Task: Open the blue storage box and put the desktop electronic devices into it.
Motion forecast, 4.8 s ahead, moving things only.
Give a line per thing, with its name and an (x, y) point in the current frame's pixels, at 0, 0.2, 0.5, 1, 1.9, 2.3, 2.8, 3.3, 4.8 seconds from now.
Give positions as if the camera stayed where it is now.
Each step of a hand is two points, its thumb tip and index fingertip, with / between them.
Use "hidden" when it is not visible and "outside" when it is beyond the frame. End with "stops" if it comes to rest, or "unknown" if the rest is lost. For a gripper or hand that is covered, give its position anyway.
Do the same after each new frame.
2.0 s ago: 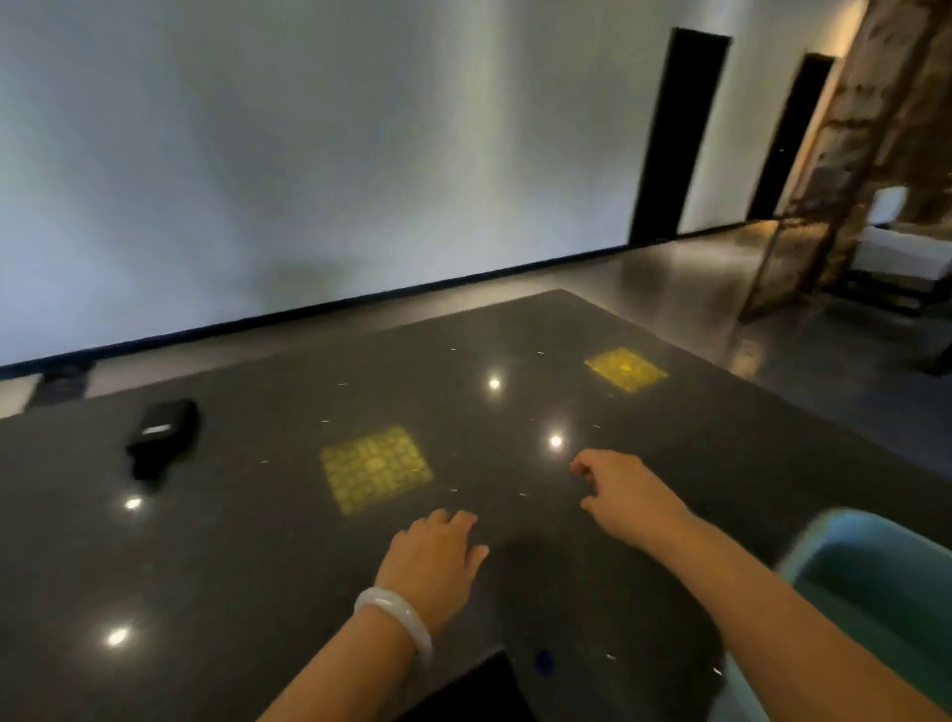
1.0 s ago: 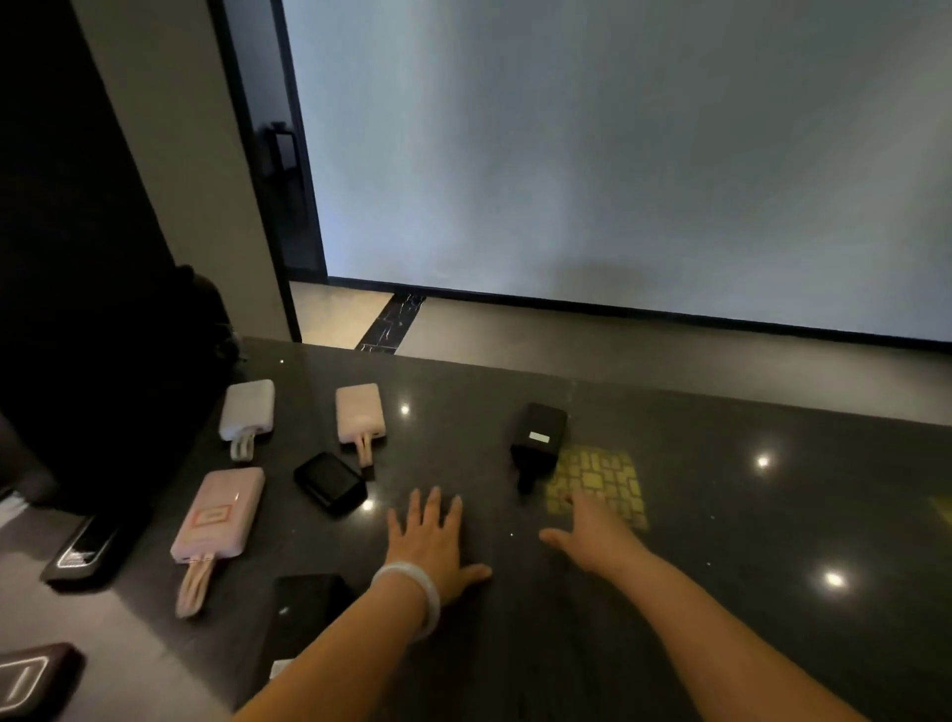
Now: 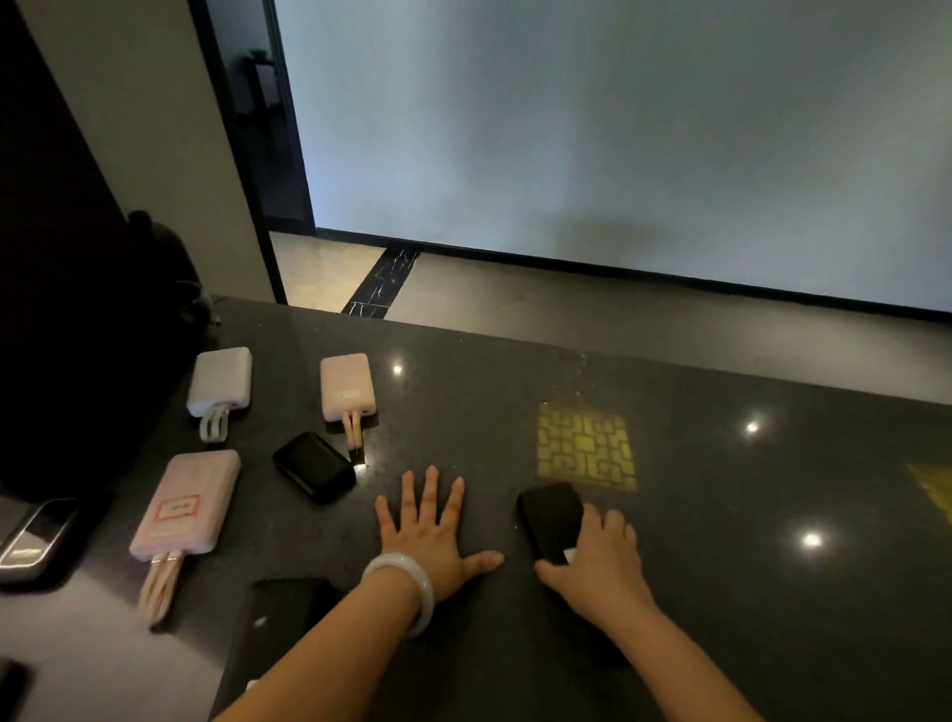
black power bank with white label: (556, 529) (566, 603) (571, 616) (601, 671) hidden hidden hidden hidden hidden
black power bank with white label: (274, 634) (274, 634) (299, 634) (343, 633) hidden hidden hidden hidden hidden
left hand: (497, 556)/(458, 477) (486, 558)/(455, 480) (384, 619)/(309, 534) (380, 671)/(303, 584) unknown
right hand: (534, 558)/(588, 497) (540, 645)/(604, 565) (542, 663)/(612, 581) (570, 711)/(646, 629) unknown

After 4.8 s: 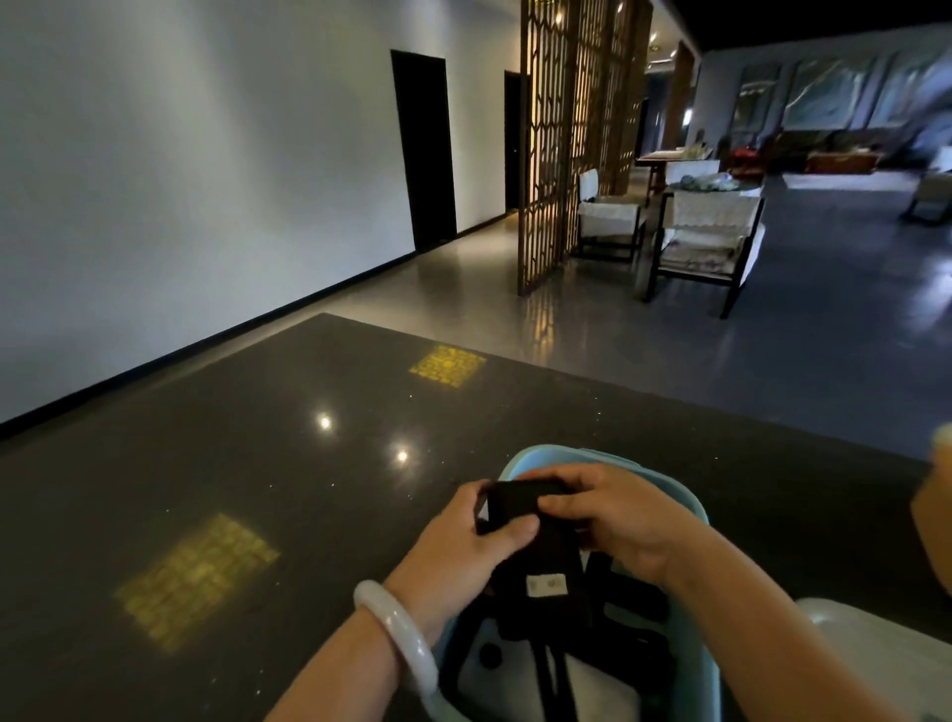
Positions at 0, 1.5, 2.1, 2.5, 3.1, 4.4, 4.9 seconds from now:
black power bank with white label: (535, 557) (555, 533) (556, 534) (555, 534) (519, 543) hidden hidden
left hand: (536, 521)/(509, 480) (472, 555)/(475, 504) (471, 553)/(473, 503) (471, 553)/(472, 503) (363, 576)/(364, 548) unknown
right hand: (542, 509)/(515, 490) (557, 538)/(561, 509) (566, 540)/(554, 517) (565, 537)/(554, 517) (447, 489)/(435, 471) outside outside

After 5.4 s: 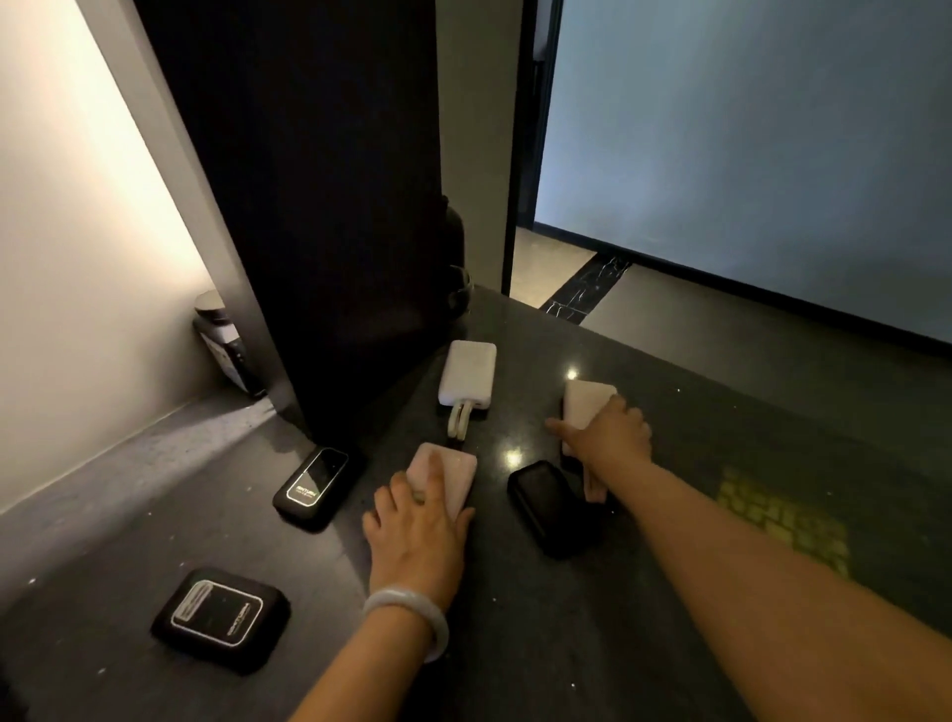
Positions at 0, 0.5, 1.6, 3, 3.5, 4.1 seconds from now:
plain pink power bank: (589, 412) (648, 505) hidden hidden hidden hidden
right hand: (547, 422)/(619, 399) (621, 542)/(688, 501) unknown

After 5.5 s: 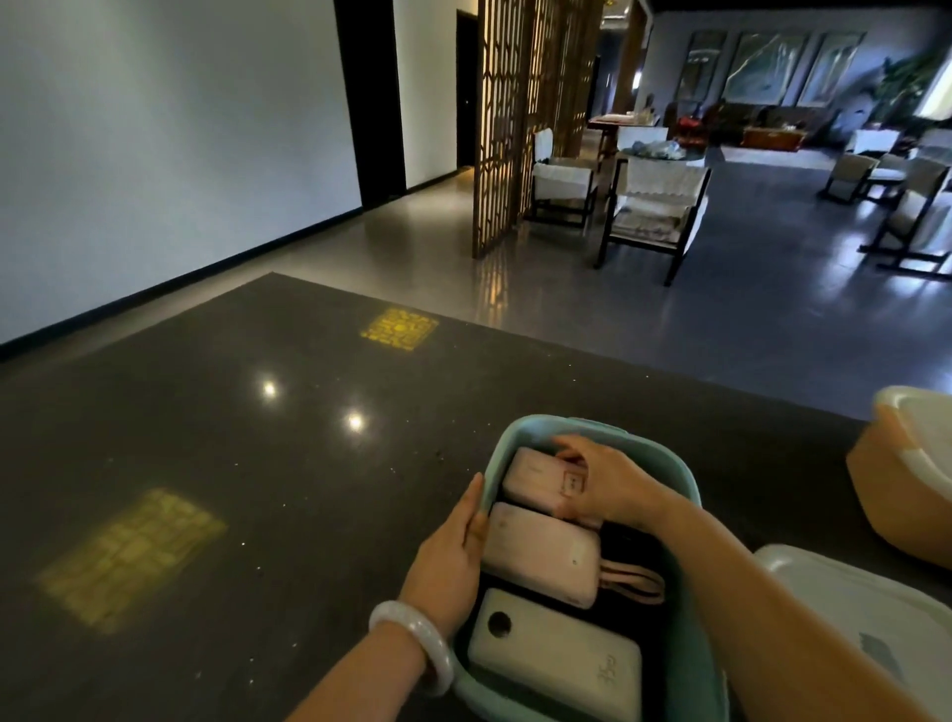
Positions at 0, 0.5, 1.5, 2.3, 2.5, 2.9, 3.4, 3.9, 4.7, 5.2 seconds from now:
pink power bank with red sticker: (553, 485) (554, 486) (582, 493) stops
small black rounded device: hidden hidden hidden hidden hidden hidden hidden hidden outside (37, 601)
left hand: (484, 502)/(481, 463) (485, 509)/(483, 465) (416, 537)/(411, 503) outside unknown
right hand: (549, 513)/(547, 443) (546, 506)/(543, 454) (492, 451)/(483, 423) outside outside unknown

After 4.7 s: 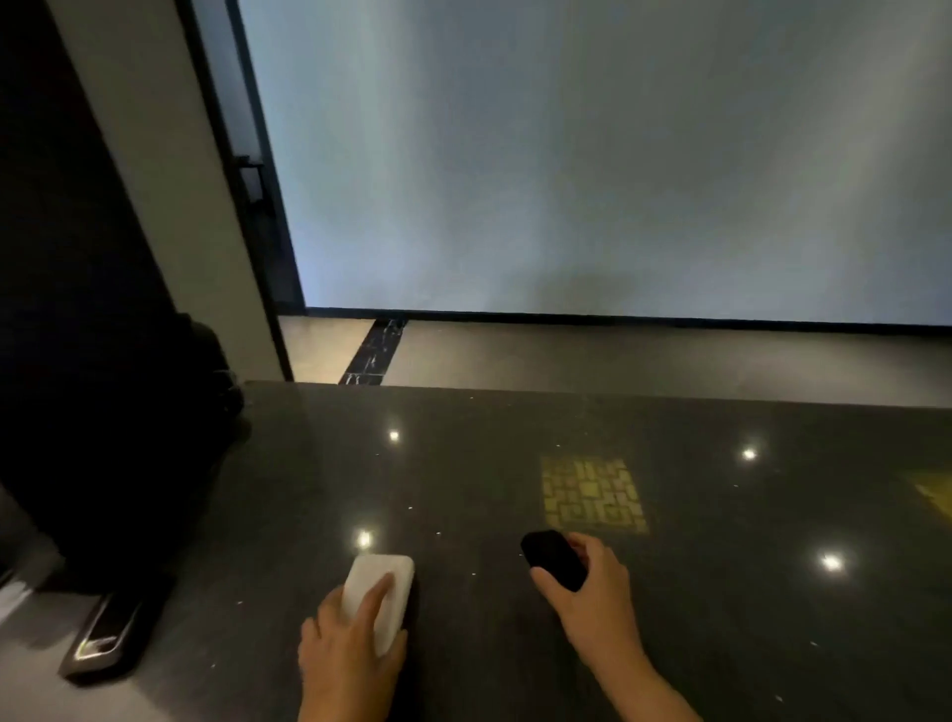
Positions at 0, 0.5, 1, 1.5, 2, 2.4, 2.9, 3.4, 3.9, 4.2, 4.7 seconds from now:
white power bank with strap: (376, 598) outside hidden hidden hidden hidden hidden hidden hidden hidden hidden
small black rounded device: (555, 561) outside hidden hidden hidden hidden hidden hidden hidden hidden hidden
left hand: (410, 623)/(384, 560) outside unknown
right hand: (533, 568)/(564, 536) outside unknown

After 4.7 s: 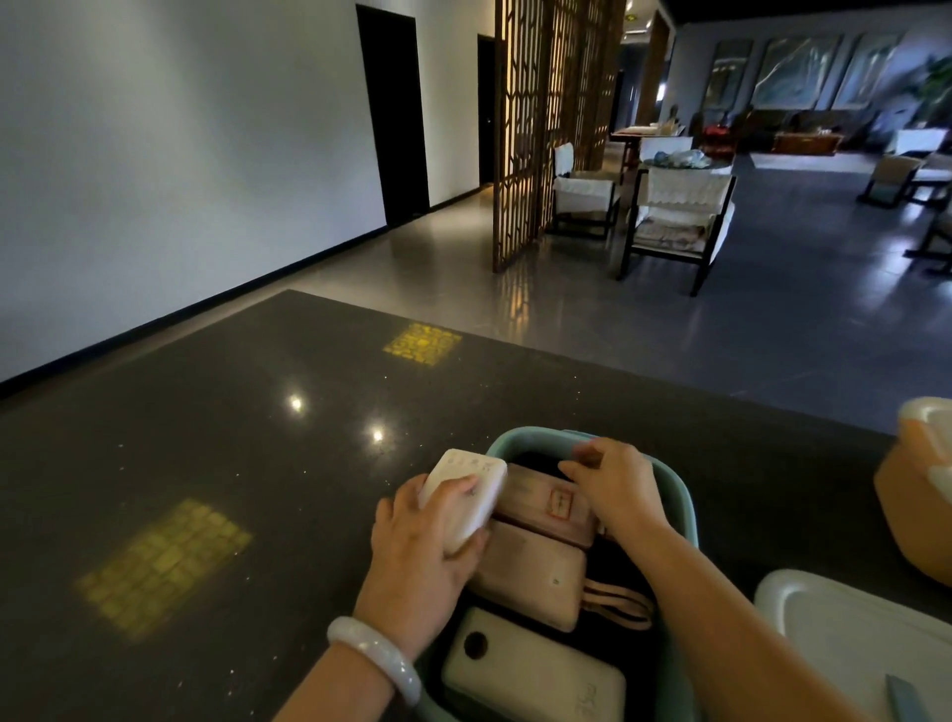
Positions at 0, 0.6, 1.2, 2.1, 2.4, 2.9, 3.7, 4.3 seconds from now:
white power bank with strap: (461, 497) (523, 494) (524, 497) (488, 661) (487, 655) (487, 651) (501, 661) hidden
left hand: (490, 527)/(483, 468) (528, 459)/(483, 423) (530, 494)/(511, 455) (439, 541)/(449, 540) (437, 541)/(459, 547) (437, 541)/(450, 541) (407, 553)/(424, 568) outside
right hand: (563, 462)/(568, 447) (538, 456)/(525, 444) (494, 543)/(516, 473) (477, 715)/(478, 595) (477, 717)/(481, 583) (477, 719)/(484, 582) (450, 576)/(439, 517) outside

